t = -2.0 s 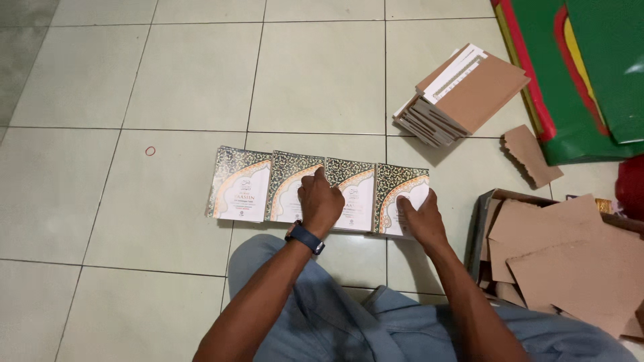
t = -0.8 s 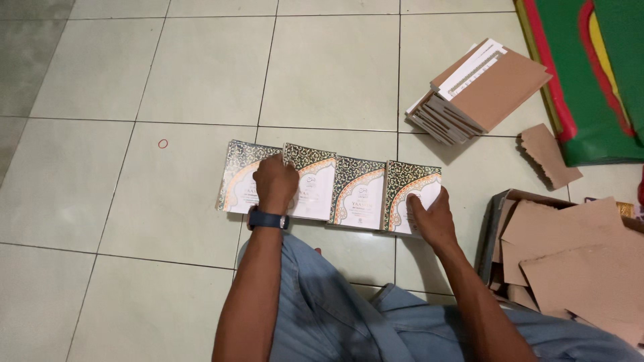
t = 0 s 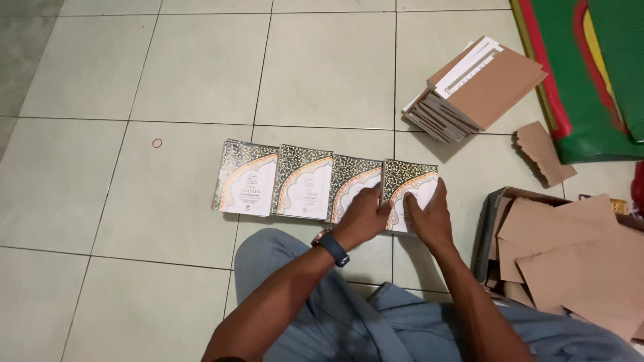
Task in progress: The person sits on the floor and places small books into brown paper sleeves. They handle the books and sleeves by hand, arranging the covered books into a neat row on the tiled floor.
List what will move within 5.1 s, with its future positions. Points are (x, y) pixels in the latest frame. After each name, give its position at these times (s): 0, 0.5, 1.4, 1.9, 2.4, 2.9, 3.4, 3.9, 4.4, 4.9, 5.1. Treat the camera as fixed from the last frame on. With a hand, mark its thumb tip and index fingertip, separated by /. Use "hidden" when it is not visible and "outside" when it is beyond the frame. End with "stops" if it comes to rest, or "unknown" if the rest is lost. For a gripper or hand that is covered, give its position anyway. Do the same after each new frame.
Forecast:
small Yaasiin book with patterned cover: (489, 82) (489, 82) (489, 82) (489, 82) (489, 82) (489, 82) (489, 82) (482, 79) (428, 253) (454, 302) (469, 288)
brown paper sheet: (497, 86) (497, 86) (497, 86) (497, 86) (497, 86) (497, 86) (497, 86) (491, 82) (433, 253) (494, 323) (543, 314)
left hand: (388, 204)/(379, 182) (383, 202)/(381, 182) (213, 181)/(209, 160) (218, 184)/(216, 164) (289, 176)/(274, 153) (399, 216)/(386, 184) (402, 220)/(393, 190) (410, 195)/(404, 175) (428, 211)/(407, 235) (455, 271)/(428, 296) (458, 248)/(439, 269)
right hand: (408, 192)/(440, 179) (408, 186)/(436, 176) (409, 193)/(437, 178) (409, 193)/(438, 178) (412, 191)/(443, 180) (415, 190)/(439, 183) (426, 183)/(457, 178) (462, 121)/(467, 98) (420, 297)/(445, 253) (513, 282)/(501, 260) (545, 269)/(521, 273)

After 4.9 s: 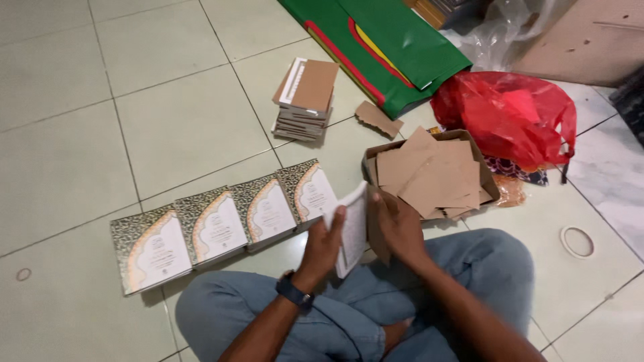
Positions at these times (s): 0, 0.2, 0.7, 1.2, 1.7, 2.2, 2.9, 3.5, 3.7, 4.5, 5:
small Yaasiin book with patterned cover: (349, 229) (351, 213) (349, 171) (342, 193) (358, 204) (352, 205) (339, 202) (313, 195) (308, 197) (377, 187) (304, 194)
brown paper sheet: (377, 226) (397, 203) (428, 151) (448, 161) (448, 156) (448, 156) (448, 156) (448, 156) hidden hidden hidden
brown paper sheet: hidden hidden hidden hidden (365, 201) (355, 190) (382, 191) (408, 172) (435, 169) (445, 164) (445, 164)
left hand: (341, 210)/(337, 240) (334, 193)/(333, 216) (305, 168)/(323, 160) (301, 180)/(320, 173) (316, 186)/(317, 175) (339, 195)/(347, 211) (318, 188)/(333, 189) (261, 191)/(279, 180) (261, 194)/(275, 181) (385, 234)/(391, 229) (297, 202)/(293, 187)
right hand: (377, 196)/(371, 191) (390, 178)/(386, 193) (432, 126)/(424, 135) (444, 142)/(449, 125) (367, 193)/(363, 193) (347, 200)/(350, 167) (375, 168)/(371, 176) (421, 153)/(421, 159) (441, 148)/(451, 143) (388, 158)/(389, 166) (357, 179)/(356, 177)

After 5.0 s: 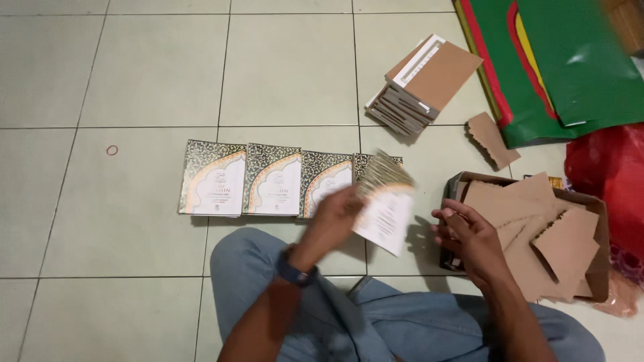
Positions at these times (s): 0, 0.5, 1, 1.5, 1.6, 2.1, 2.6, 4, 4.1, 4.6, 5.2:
small Yaasiin book with patterned cover: (382, 203) (328, 178) (328, 184) (330, 183) (329, 182) (335, 183) stops
small Yaasiin book with patterned cover: (436, 72) (436, 72) (436, 72) (436, 72) (436, 72) (436, 72) (428, 101) (411, 224) (410, 224) (410, 235) (402, 224)
brown paper sheet: (443, 76) (443, 76) (443, 76) (443, 76) (443, 76) (443, 76) (437, 101) (478, 235) (477, 235) (480, 242) (492, 236)
left hand: (369, 206)/(371, 186) (311, 183)/(311, 175) (306, 193)/(301, 181) (314, 182)/(306, 163) (313, 180)/(306, 163) (331, 177)/(318, 158) (351, 156)/(372, 164) (394, 206)/(405, 209) (395, 208)/(405, 212) (429, 219)/(424, 221) (400, 213)/(406, 197)
right hand: (448, 210)/(446, 204) (446, 214)/(442, 206) (435, 216)/(434, 211) (427, 220)/(424, 213) (426, 220)/(424, 214) (430, 128)/(435, 91) (443, 129)/(427, 114) (481, 212)/(472, 221) (478, 210)/(474, 221) (475, 214)/(464, 226) (492, 211)/(477, 216)

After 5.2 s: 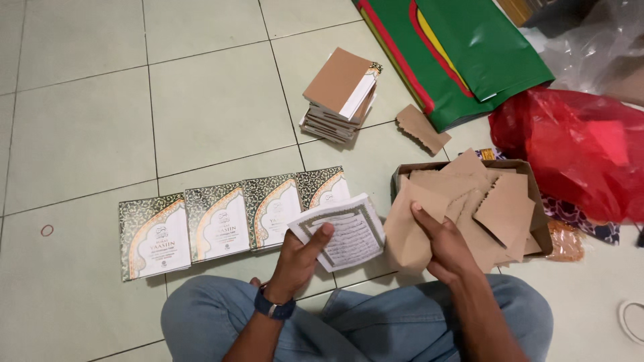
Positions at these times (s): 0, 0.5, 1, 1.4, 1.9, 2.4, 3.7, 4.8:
small Yaasiin book with patterned cover: (340, 233) (313, 218) (357, 245) (372, 239) (350, 234) (337, 229) (347, 227) (290, 238)
brown paper sheet: (414, 225) (495, 205) (496, 204) hidden hidden hidden hidden hidden
brown paper sheet: hidden hidden hidden (378, 235) (395, 239) (399, 240) (475, 213) (475, 213)
left hand: (327, 225)/(333, 208) (286, 207)/(295, 190) (337, 226)/(352, 226) (345, 223)/(347, 242) (333, 220)/(348, 211) (308, 211)/(307, 202) (327, 210)/(323, 199) (251, 241)/(252, 209)
right hand: (412, 201)/(403, 208) (506, 191)/(524, 187) (368, 255)/(364, 235) (381, 221)/(408, 191) (391, 214)/(397, 234) (403, 207)/(393, 211) (363, 240)/(363, 213) (394, 275)/(406, 237)

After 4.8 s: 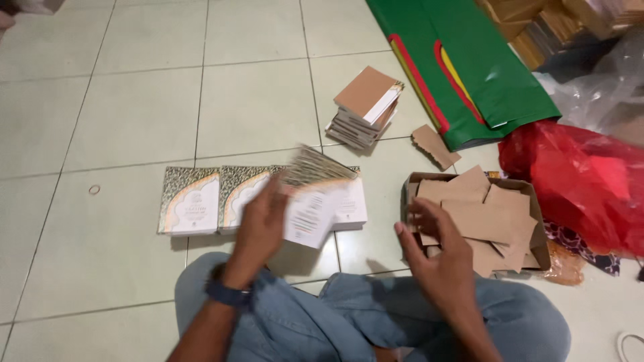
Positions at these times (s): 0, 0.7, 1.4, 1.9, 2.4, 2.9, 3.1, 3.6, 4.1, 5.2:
small Yaasiin book with patterned cover: (316, 196) (243, 195) stops
small Yaasiin book with patterned cover: (368, 96) (368, 96) (368, 96) (368, 96) (368, 96) (368, 96) (372, 92) (371, 90) (367, 107) (342, 270)
brown paper sheet: (363, 93) (363, 93) (363, 93) (363, 93) (363, 93) (363, 93) (367, 89) (366, 86) (366, 101) (338, 262)
left hand: (284, 192)/(287, 170) (223, 190)/(224, 183) (224, 196)/(229, 192) (233, 198)/(222, 202) (271, 185)/(268, 167) (311, 192)/(315, 182) (311, 185)/(315, 174) (309, 187)/(315, 178) (310, 180)/(320, 177) (347, 226)/(355, 239)
right hand: (399, 228)/(412, 201) (390, 229)/(399, 204) (380, 239)/(385, 207) (437, 234)/(449, 245) (366, 260)/(371, 252) (359, 133)/(370, 104) (365, 126)/(368, 108) (370, 112)/(373, 120) (380, 134)/(380, 127) (367, 262)/(346, 230)

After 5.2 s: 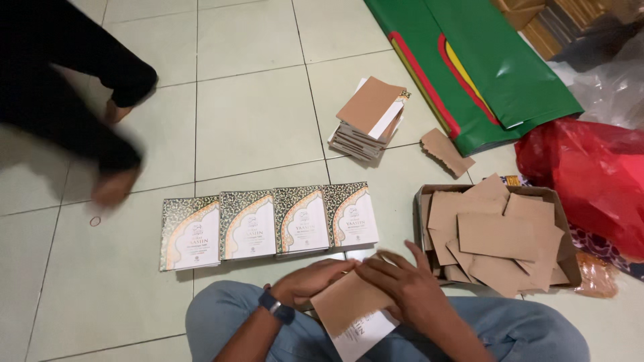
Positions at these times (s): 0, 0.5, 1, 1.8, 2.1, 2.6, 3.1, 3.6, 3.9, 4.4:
small Yaasiin book with patterned cover: (354, 310) (344, 260) (352, 266) (353, 256) (335, 248) (357, 262) (387, 275) (364, 265) (352, 261) (356, 262)
brown paper sheet: (349, 301) (394, 246) (407, 258) (430, 250) (471, 237) (515, 245) stops
brown paper sheet: hidden hidden hidden hidden hidden hidden (394, 273) (404, 271) (403, 267) (409, 271)
left hand: (357, 261)/(367, 274) (343, 245)/(347, 238) (354, 250)/(356, 239) (336, 246)/(347, 234) (307, 233)/(312, 218) (335, 236)/(345, 235) (354, 252)/(372, 253) (352, 253)/(360, 260) (330, 240)/(337, 225) (331, 247)/(339, 259)
right hand: (381, 299)/(357, 265) (390, 262)/(408, 281) (398, 245)/(394, 256) (432, 226)/(427, 224) (484, 215)/(482, 230) (403, 256)/(423, 220) (396, 247)/(414, 220) (398, 247)/(399, 232) (401, 238)/(397, 234) (406, 236)/(398, 237)

